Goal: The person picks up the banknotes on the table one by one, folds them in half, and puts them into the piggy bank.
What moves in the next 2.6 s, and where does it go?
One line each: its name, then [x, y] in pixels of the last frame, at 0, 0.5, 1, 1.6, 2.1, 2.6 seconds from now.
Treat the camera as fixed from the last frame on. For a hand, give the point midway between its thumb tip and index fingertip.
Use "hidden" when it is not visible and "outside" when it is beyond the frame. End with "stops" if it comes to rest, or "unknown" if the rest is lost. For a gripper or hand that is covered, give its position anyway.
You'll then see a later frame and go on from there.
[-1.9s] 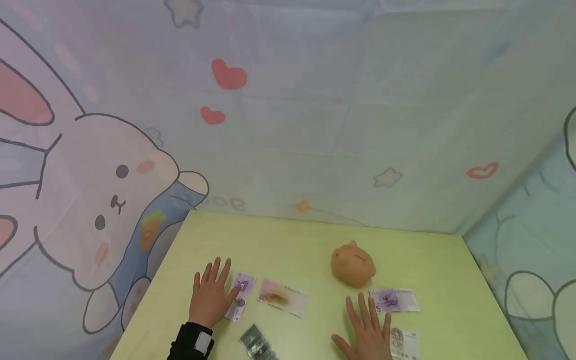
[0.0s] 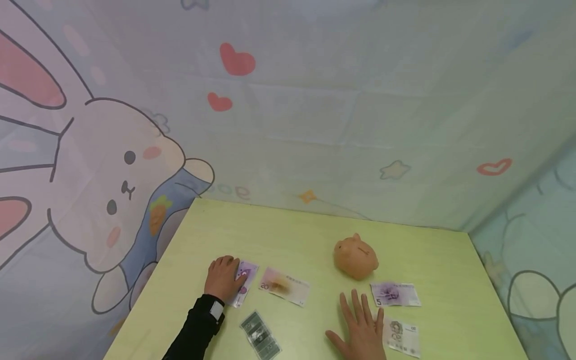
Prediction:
purple banknote with cartoon print: [243, 284] [244, 283] [245, 282] [244, 284] [243, 285] [253, 257]
left hand: [254, 261] [255, 261] [257, 256] [258, 259] [255, 257] [264, 244]

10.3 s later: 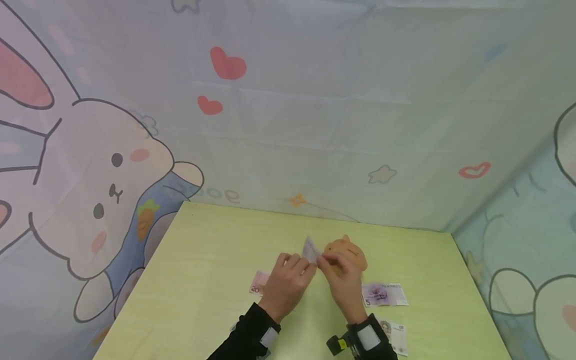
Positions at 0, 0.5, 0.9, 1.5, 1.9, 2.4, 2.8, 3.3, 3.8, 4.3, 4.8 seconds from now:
purple banknote with cartoon print: [311, 252] [311, 258] [313, 265] [313, 272] [311, 271] [311, 268] [313, 268] [314, 266] stops
left hand: [317, 263] [318, 264] [319, 248] unknown

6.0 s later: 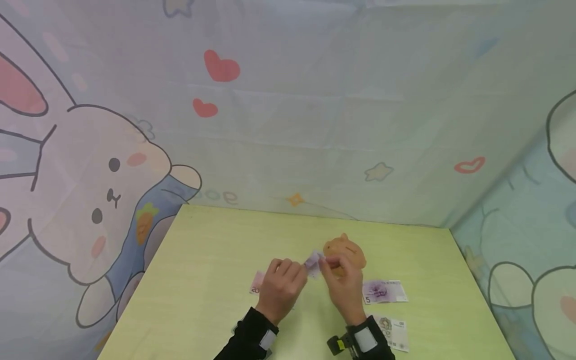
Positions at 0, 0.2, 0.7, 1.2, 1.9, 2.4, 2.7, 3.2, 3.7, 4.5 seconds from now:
left hand: [309, 262] [310, 263] [316, 263] [317, 264] [317, 256] [319, 252] [320, 254] [317, 254] [314, 256] [313, 262]

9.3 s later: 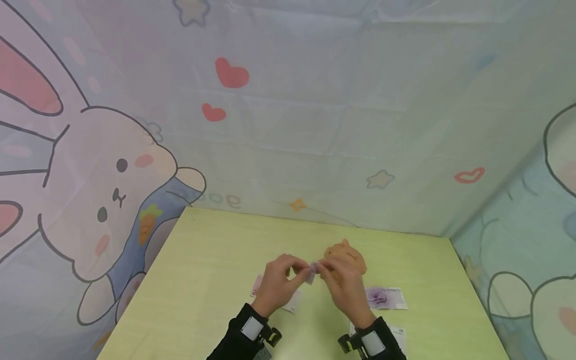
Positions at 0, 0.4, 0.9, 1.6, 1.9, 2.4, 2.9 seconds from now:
purple banknote with cartoon print: [311, 273] [311, 273] [310, 273] [310, 272] [311, 273] [326, 265] hidden
right hand: [322, 260] [321, 261] [319, 261] [320, 261] [320, 265] [335, 254] unknown

